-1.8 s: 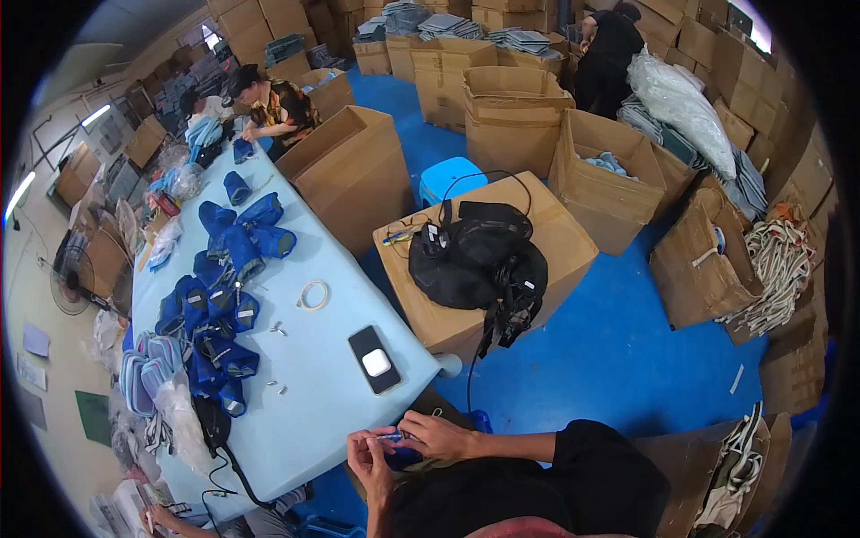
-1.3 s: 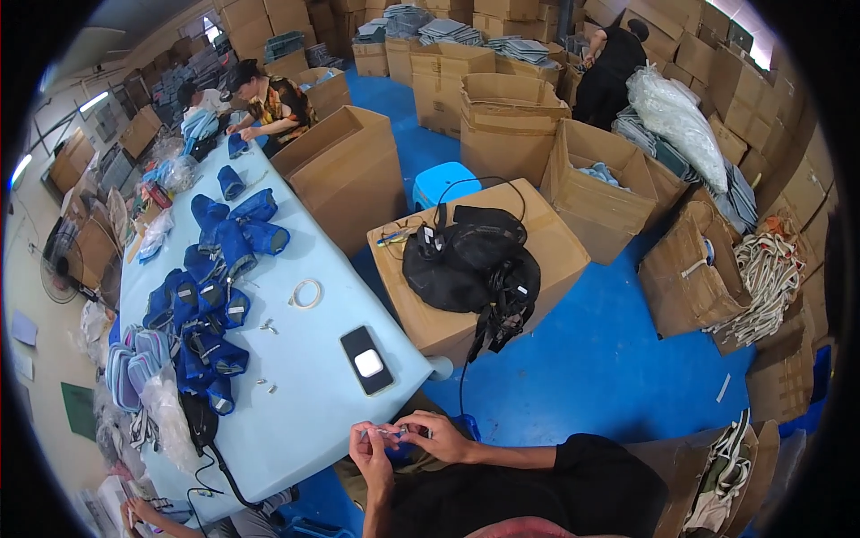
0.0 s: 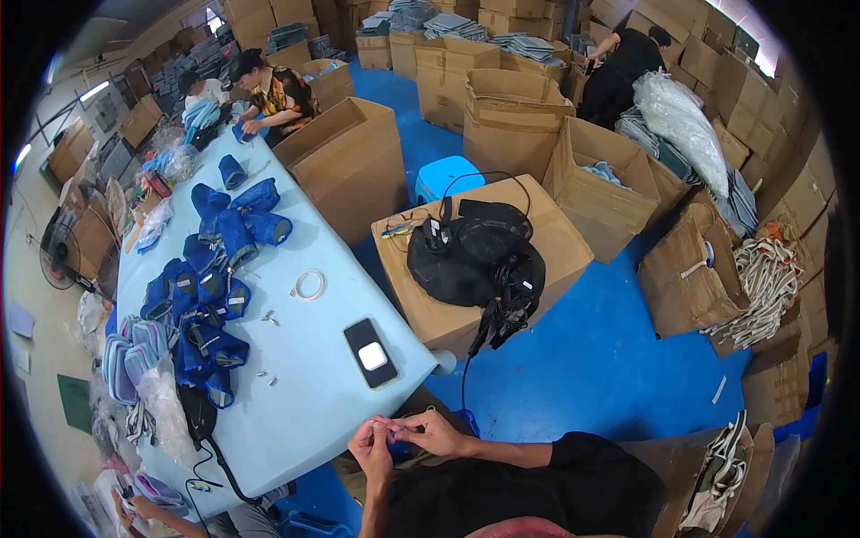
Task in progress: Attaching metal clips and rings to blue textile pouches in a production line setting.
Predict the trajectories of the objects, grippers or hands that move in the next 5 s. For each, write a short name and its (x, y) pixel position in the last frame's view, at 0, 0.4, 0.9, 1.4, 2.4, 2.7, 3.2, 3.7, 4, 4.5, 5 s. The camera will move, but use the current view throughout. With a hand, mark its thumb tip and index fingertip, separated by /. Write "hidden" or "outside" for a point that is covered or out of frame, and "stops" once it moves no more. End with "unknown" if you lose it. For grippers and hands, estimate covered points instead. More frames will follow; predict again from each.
blue mesh pouch with white drawstring: (399, 448) (394, 447) (390, 442) (381, 450) (373, 443) (376, 445) (376, 444) (384, 448) (387, 451) (392, 449) (372, 453)
left hand: (378, 419)/(390, 423) (347, 418)/(358, 422) (345, 430)/(364, 437) (384, 450)/(374, 434) (381, 442)/(382, 441) (378, 449)/(375, 446) (378, 450)/(376, 448) (388, 452)/(379, 438) (397, 459)/(388, 440) (390, 453)/(385, 449) (397, 466)/(392, 458)
right hand: (395, 435)/(387, 423) (402, 442)/(395, 431) (402, 439)/(399, 426) (385, 452)/(382, 439) (388, 442)/(379, 432) (384, 448)/(376, 439) (384, 453)/(376, 442) (381, 449)/(380, 437) (382, 452)/(392, 443) (383, 447)/(386, 450) (388, 420)/(379, 436)

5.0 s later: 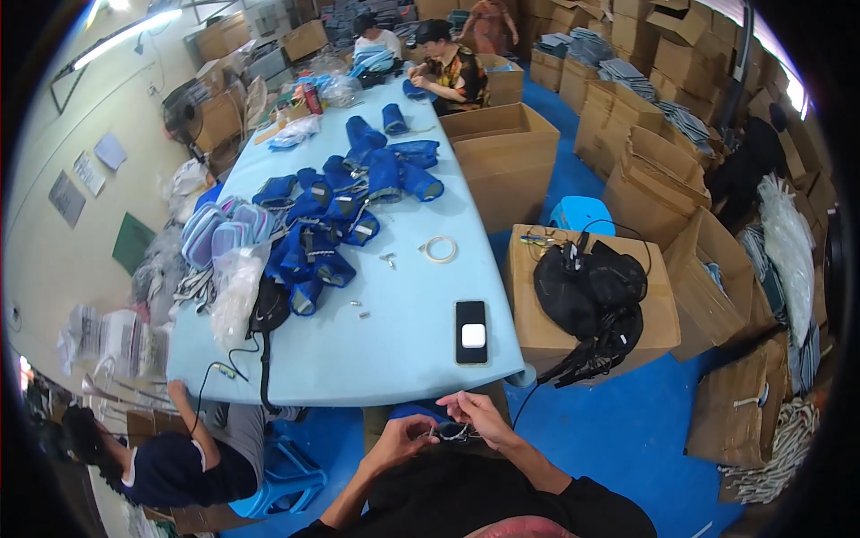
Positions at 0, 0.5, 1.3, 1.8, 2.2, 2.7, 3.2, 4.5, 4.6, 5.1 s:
blue mesh pouch with white drawstring: (423, 417) (439, 423) (461, 451) (455, 451) (451, 450) (442, 447) (443, 442) (446, 444) stops
left hand: (437, 439)/(436, 430) (439, 437)/(433, 428) (466, 469)/(459, 454) (462, 471)/(456, 457) (461, 472)/(453, 463) (453, 469)/(446, 456) (440, 455)/(444, 453) (452, 458)/(450, 462) (452, 458)/(451, 463) (392, 450)/(400, 453)
right hand: (457, 393)/(439, 405) (458, 422)/(445, 413) (470, 464)/(473, 455) (464, 466)/(466, 459) (462, 464)/(460, 459) (453, 453)/(451, 448) (451, 456)/(451, 451) (453, 466)/(447, 455) (453, 466)/(448, 455) (471, 447)/(469, 433)

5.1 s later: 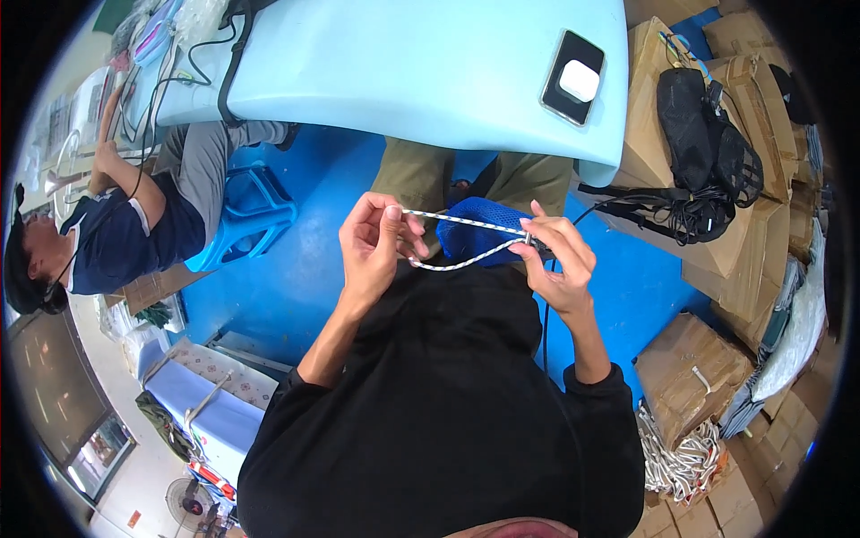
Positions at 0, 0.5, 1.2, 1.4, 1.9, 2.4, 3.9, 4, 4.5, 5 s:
blue mesh pouch with white drawstring: (484, 231) (482, 232) (473, 233) (471, 233) (471, 234) (481, 232) (478, 230) (477, 230) (470, 232) (467, 229)
left hand: (393, 204)/(401, 212) (398, 201)/(404, 189) (423, 240)/(427, 235) (395, 193)/(399, 189) (455, 186)/(460, 190) (450, 219)/(455, 215) (406, 184)/(418, 168) (411, 180)/(423, 166) (432, 164)/(446, 172) (441, 177)/(446, 156)
right hand: (511, 241)/(522, 222) (510, 233)/(523, 211) (502, 232)/(510, 216) (483, 245)/(490, 232) (479, 256)/(490, 240) (516, 234)/(528, 224) (529, 228)/(529, 215) (526, 231)/(526, 218) (498, 235)/(505, 216) (493, 206)/(491, 211)

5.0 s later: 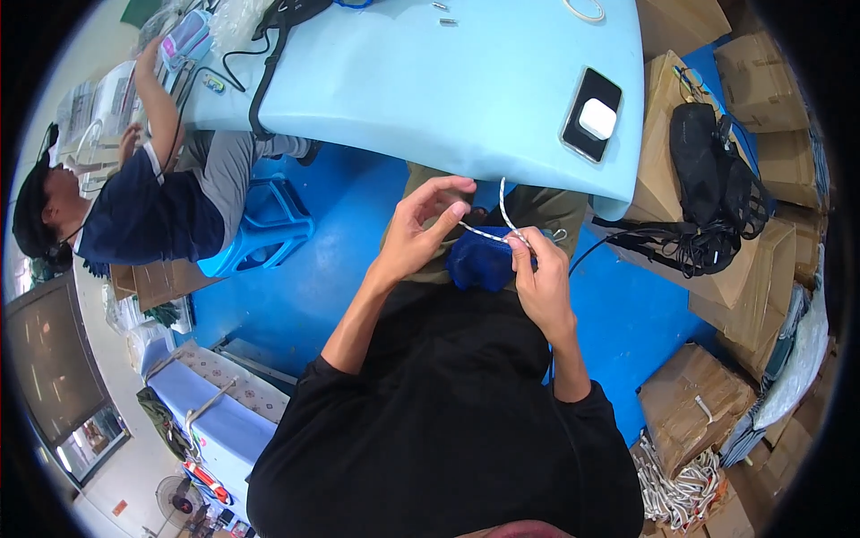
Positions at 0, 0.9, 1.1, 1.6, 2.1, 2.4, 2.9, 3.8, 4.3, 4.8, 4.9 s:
blue mesh pouch with white drawstring: (486, 258) (490, 261) (488, 258) (483, 263) (491, 244) (490, 258) (486, 254) (489, 242) (490, 249) (503, 237) (504, 235)
left hand: (465, 208)/(471, 188) (486, 217)/(495, 205) (486, 216)/(496, 202) (468, 222)/(475, 218) (484, 201)/(487, 200) (499, 217)/(507, 217) (528, 234)/(540, 241) (534, 249)/(528, 249) (547, 258)/(540, 256) (552, 256)/(553, 246) (551, 256)/(555, 248)
right hand: (513, 238)/(510, 242) (501, 255)/(504, 262) (498, 253)/(505, 264) (492, 234)/(489, 232) (513, 215)/(503, 204) (516, 240)/(504, 224) (535, 253)/(534, 236) (541, 251)/(542, 257) (553, 248)/(557, 266) (565, 246)/(558, 259) (565, 246)/(556, 255)

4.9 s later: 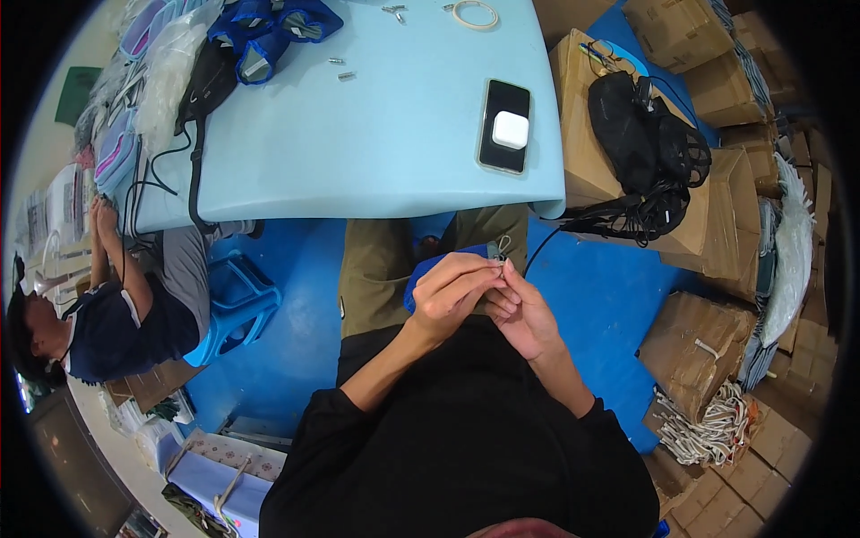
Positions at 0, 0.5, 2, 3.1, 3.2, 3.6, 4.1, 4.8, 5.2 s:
left hand: (495, 278)/(496, 271) (485, 271)/(494, 259) (474, 265)/(466, 260) (478, 278)/(466, 245) (476, 278)/(465, 251) (470, 279)/(462, 261) (475, 296)/(474, 280) (467, 305)/(472, 276) (471, 303)/(474, 284)
right hand: (509, 262)/(501, 274) (498, 268)/(496, 257) (487, 272)/(482, 268) (484, 282)/(483, 271) (485, 282)/(484, 272) (485, 287)/(484, 276) (488, 288)/(490, 278) (479, 299)/(478, 287) (480, 295)/(481, 283)

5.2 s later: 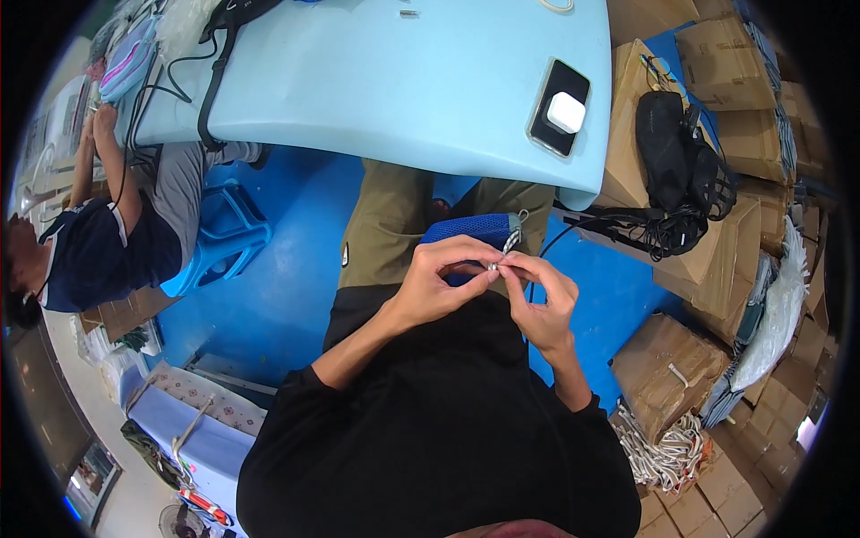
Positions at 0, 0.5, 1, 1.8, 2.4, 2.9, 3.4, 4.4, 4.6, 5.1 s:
blue mesh pouch with white drawstring: (468, 237) (462, 249) (434, 249) (410, 242) (413, 228) (423, 230) (424, 231) (421, 228) (430, 235) (412, 232)
left hand: (493, 275)/(501, 255) (526, 291)/(537, 266) (523, 284)/(524, 273) (508, 277)/(506, 270) (470, 263)/(464, 262) (470, 266)/(465, 266) (470, 270)/(465, 269) (477, 275)/(474, 264) (461, 274)/(458, 266) (423, 266)/(428, 262)
right hand: (504, 269)/(509, 257) (532, 285)/(552, 294) (583, 276)/(613, 284) (536, 277)/(534, 265) (517, 272)/(513, 261) (504, 273)/(504, 266) (507, 272)/(513, 268) (504, 284)/(504, 293) (511, 283)/(518, 307) (545, 271)/(539, 295)

